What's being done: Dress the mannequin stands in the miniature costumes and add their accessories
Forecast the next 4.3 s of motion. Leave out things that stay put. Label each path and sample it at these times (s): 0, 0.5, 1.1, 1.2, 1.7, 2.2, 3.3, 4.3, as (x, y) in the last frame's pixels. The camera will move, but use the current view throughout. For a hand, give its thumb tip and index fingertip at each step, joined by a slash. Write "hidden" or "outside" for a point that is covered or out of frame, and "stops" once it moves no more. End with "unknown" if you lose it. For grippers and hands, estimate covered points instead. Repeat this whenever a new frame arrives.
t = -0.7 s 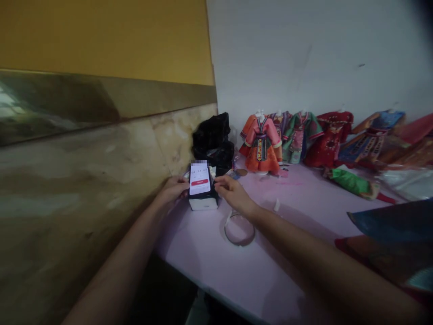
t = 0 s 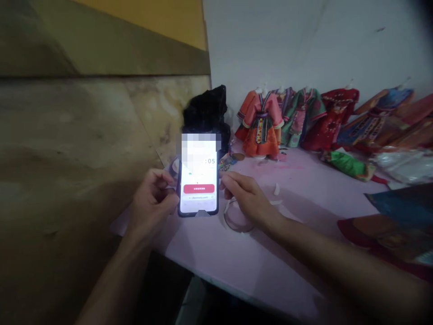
black smartphone: (199, 177) (209, 182) stops
left hand: (177, 199)/(170, 185) (188, 212)/(180, 199) (188, 213)/(180, 204) (188, 213)/(181, 204) (188, 214)/(181, 204) (187, 213)/(181, 203) (189, 212)/(183, 204) (192, 211)/(184, 202)
right hand: (223, 177)/(225, 192) (234, 186)/(232, 202) (234, 188)/(234, 206) (234, 188)/(233, 205) (234, 188)/(231, 204) (234, 189)/(237, 207) (234, 188)/(233, 205) (233, 188)/(233, 205)

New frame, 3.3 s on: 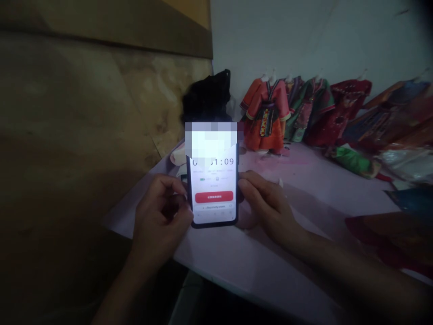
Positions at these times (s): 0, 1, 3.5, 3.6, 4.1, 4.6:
black smartphone: (212, 176) (214, 175) (316, 158) stops
mannequin in turquoise costume with red skirt: (406, 227) (406, 227) (406, 227) (406, 227) (406, 227) (394, 197)
left hand: (189, 207)/(182, 198) (193, 206)/(184, 196) (315, 120)/(294, 126) (406, 132)/(357, 119) outside outside

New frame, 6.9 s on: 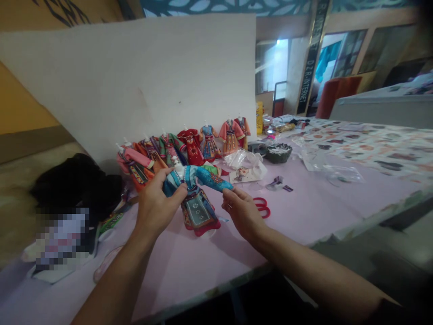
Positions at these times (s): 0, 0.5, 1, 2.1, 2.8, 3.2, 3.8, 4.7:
left hand: (185, 183)/(177, 170) (185, 184)/(179, 170) (187, 185)/(181, 171) (186, 185)/(180, 172) (185, 185)/(179, 170) (186, 184)/(179, 170) (193, 191)/(192, 172) (152, 198)/(152, 186)
right hand: (223, 190)/(226, 196) (229, 182)/(230, 183) (234, 157)/(234, 162) (231, 160)/(228, 162) (207, 187)/(202, 162) (208, 180)/(198, 165) (210, 174)/(207, 178) (205, 194)/(196, 173)

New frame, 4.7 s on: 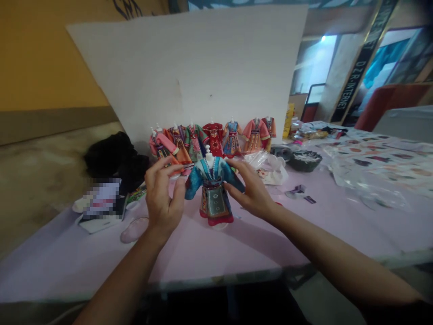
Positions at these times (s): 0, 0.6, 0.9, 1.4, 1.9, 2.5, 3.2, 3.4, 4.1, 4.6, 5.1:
left hand: (181, 179)/(183, 168) (179, 185)/(180, 176) (176, 184)/(178, 176) (183, 186)/(186, 177) (185, 186)/(186, 177) (173, 184)/(175, 183) (184, 194)/(183, 188) (189, 196)/(186, 186) (196, 185)/(192, 177) (195, 178)/(196, 176) (194, 179)/(190, 170)
right hand: (227, 186)/(223, 163) (230, 172)/(221, 162) (235, 182)/(227, 167) (227, 168)/(223, 173) (223, 171)/(226, 171) (246, 184)/(244, 179) (235, 195)/(236, 185) (243, 192)/(244, 182) (233, 178)/(234, 165) (227, 175)/(226, 164) unknown

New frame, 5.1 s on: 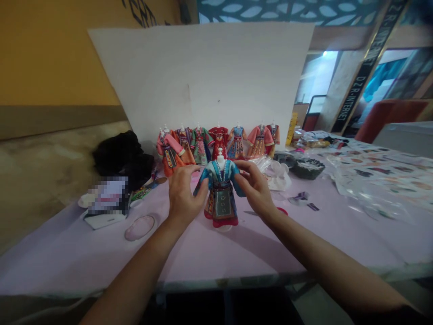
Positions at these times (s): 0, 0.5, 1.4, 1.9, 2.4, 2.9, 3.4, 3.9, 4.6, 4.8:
left hand: (204, 179)/(201, 170) (203, 175)/(206, 176) (189, 188)/(197, 186) (204, 189)/(203, 181) (205, 183)/(208, 183) (194, 180)/(195, 171) (204, 177)/(205, 169) (193, 183)/(195, 178) (189, 186)/(196, 188) (196, 193)/(199, 188)

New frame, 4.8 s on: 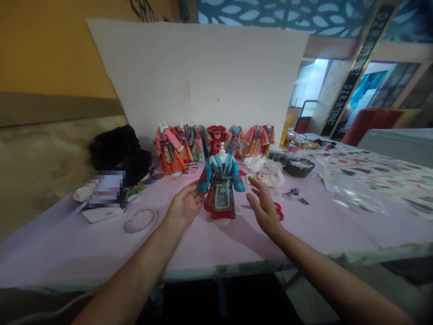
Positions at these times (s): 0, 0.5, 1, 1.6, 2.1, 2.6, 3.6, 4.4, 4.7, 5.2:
left hand: (198, 186)/(200, 181) (205, 191)/(203, 178) (190, 181)/(194, 176) (211, 173)/(210, 163) (203, 172)/(203, 165) (211, 172)/(208, 163) (195, 181)/(194, 178) (201, 172)/(198, 158) (214, 163)/(213, 150) (219, 169)/(217, 157)
right hand: (249, 196)/(250, 178) (238, 190)/(235, 171) (238, 183)/(236, 164) (232, 172)/(231, 155) (238, 172)/(238, 155) (237, 176)/(235, 160) (229, 149)/(222, 140) (238, 163)/(229, 154) (235, 163)/(227, 153) (230, 168)/(224, 157)

